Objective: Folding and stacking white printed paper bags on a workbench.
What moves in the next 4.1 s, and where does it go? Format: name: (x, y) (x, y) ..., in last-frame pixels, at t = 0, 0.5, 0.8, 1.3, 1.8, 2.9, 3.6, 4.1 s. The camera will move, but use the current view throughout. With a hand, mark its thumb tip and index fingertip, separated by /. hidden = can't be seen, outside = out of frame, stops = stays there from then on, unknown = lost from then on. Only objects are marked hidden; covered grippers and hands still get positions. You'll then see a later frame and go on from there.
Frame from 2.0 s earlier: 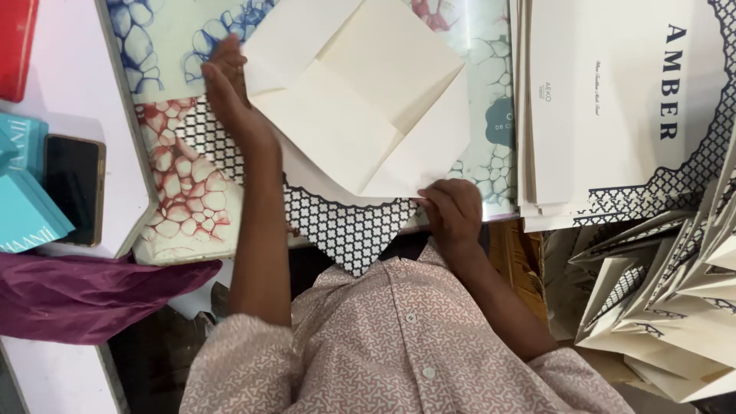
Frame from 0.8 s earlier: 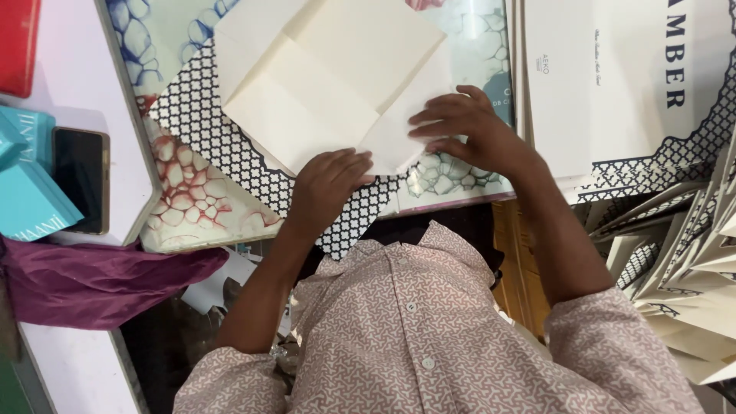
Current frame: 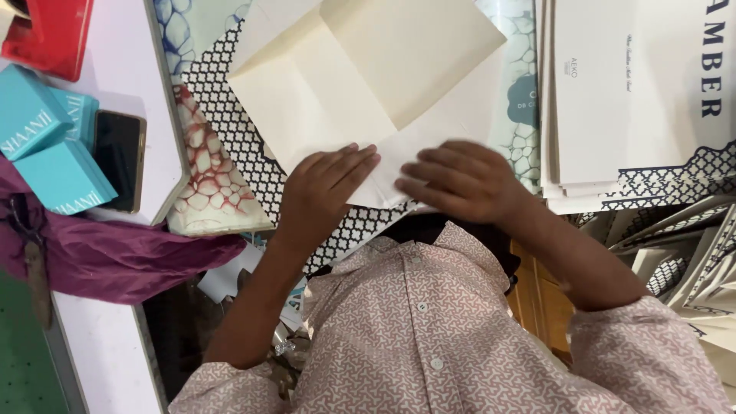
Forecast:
white AMBER paper bag with folded base: (339, 109) (348, 141) (348, 143) (334, 139) (302, 162) (316, 118) (332, 135) (316, 147)
left hand: (353, 184)/(372, 157) (393, 228)/(392, 199) (390, 230)/(394, 208) (397, 234)/(386, 181) (423, 286)/(438, 254) (374, 215)/(359, 161) (367, 244)/(367, 201) (343, 244)/(341, 216)
right hand: (404, 196)/(398, 177) (404, 211)/(399, 211) (409, 214)/(398, 213) (421, 216)/(417, 196) (440, 225)/(444, 215) (407, 194)/(402, 171) (398, 210)/(394, 202) (372, 215)/(378, 213)

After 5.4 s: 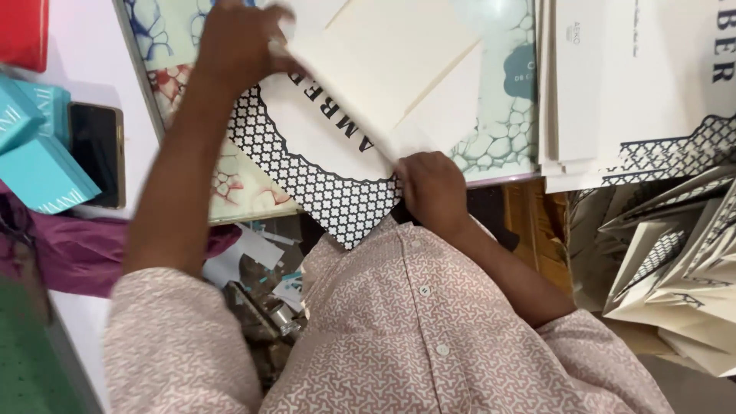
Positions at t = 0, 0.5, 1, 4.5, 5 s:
white AMBER paper bag with folded base: (351, 103) (335, 100) (329, 103) (290, 106) (298, 108)
left hand: (303, 70)/(294, 29) (404, 144)/(383, 54) (404, 151)/(390, 61) (331, 24)/(295, 9) unknown
right hand: (400, 174)/(402, 162) (397, 162)/(426, 93) (401, 177)/(420, 95) (358, 131)/(357, 91) (338, 150)/(332, 110)

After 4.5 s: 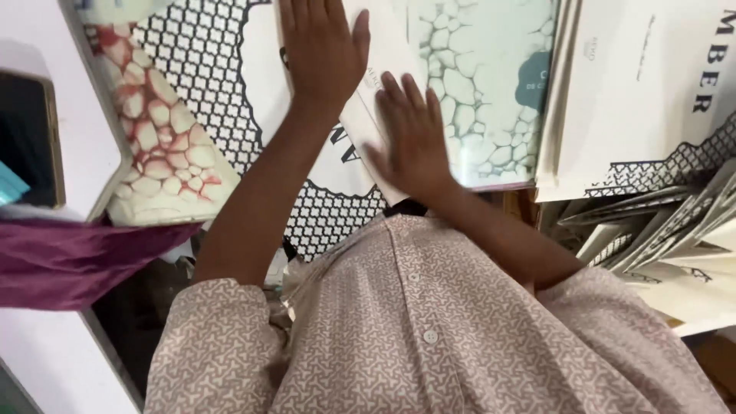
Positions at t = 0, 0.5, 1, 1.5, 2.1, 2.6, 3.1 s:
white AMBER paper bag with folded base: (299, 98) (311, 108) (292, 125) (316, 108) (311, 66) (327, 91) (427, 136)
right hand: (372, 136)/(378, 91) (346, 154)/(347, 110) (346, 159)/(335, 125) (450, 129)/(455, 114) (471, 144)/(479, 124) (493, 218)/(501, 191) (562, 174)/(576, 153)

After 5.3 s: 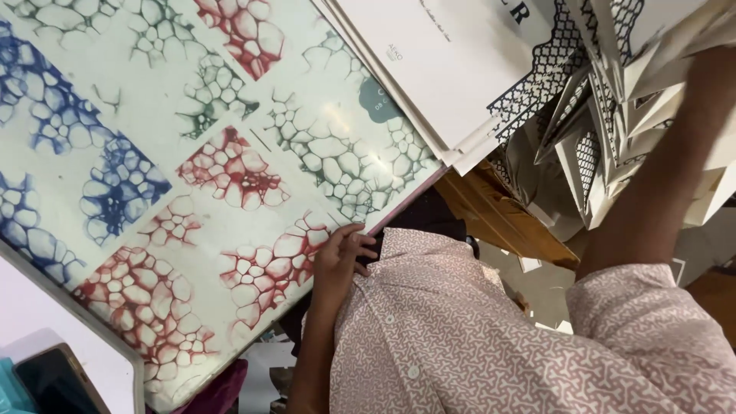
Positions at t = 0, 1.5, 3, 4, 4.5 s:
white AMBER paper bag with folded base: (673, 25) outside stops
white AMBER paper bag sleeve: (460, 46) outside (316, 131) (265, 192) (257, 188)
left hand: (357, 234)/(363, 227) (321, 235)/(329, 224) (296, 252)/(299, 228) (68, 197)/outside (25, 181)/outside
right hand: (677, 36)/(730, 27) (436, 150)/(428, 127) (416, 287)/(425, 294) (430, 155)/(422, 148) (423, 98)/(427, 70)

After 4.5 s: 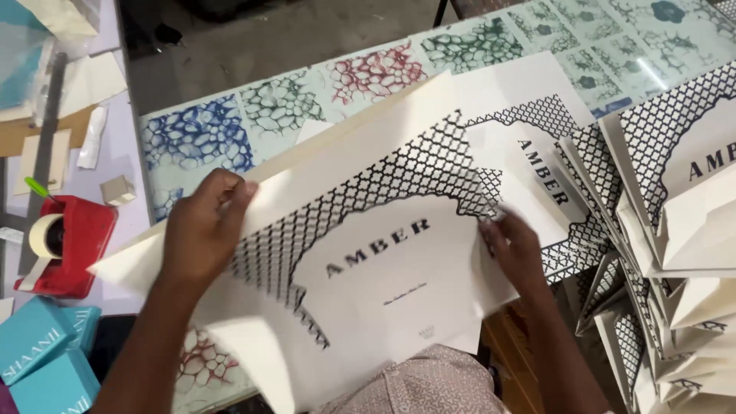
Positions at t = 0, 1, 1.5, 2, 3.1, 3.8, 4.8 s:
white AMBER paper bag sleeve: (345, 253) (232, 180) (328, 229) (353, 241) (371, 216) (366, 262) (298, 260)
flat white AMBER paper bag: (466, 328) (466, 328) (466, 328) (466, 328) (466, 328) (466, 328) (480, 164)
left hand: (256, 192)/(235, 196) (303, 352)/(294, 340) (341, 329)/(333, 318) (343, 336)/(300, 322) (316, 331)/(327, 329) (252, 338)/(256, 323) (279, 376)/(269, 346)
right hand: (479, 229)/(485, 214) (286, 362)/(342, 303) outside/(375, 371) (360, 392)/(389, 358) outside/(325, 362) (477, 367)/(467, 363) (560, 206)/(582, 209)

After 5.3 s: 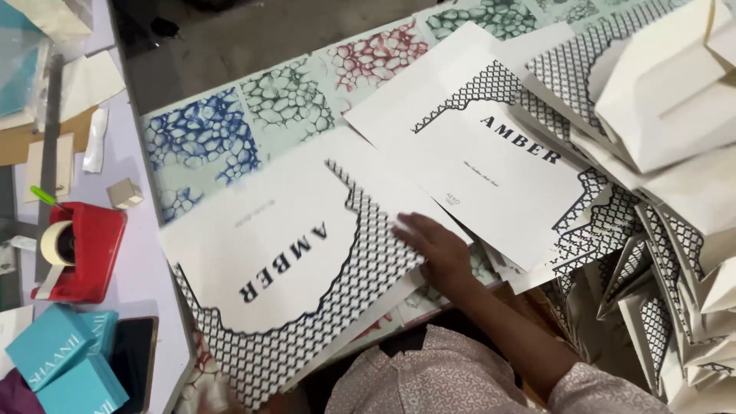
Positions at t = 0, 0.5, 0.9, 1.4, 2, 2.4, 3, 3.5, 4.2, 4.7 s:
white AMBER paper bag sleeve: (299, 259) (313, 248) (300, 235) (296, 240) (292, 236) (291, 244) (291, 245) (304, 248) (299, 247) (304, 235)
right hand: (419, 241)/(397, 229) (436, 271)/(419, 239) (391, 251)/(403, 225) (336, 169)/(353, 135) (330, 177)/(345, 141) (358, 240)/(368, 200) (357, 239)/(368, 204) (396, 221)/(407, 192) (375, 246)/(384, 219) (350, 270)/(347, 234)

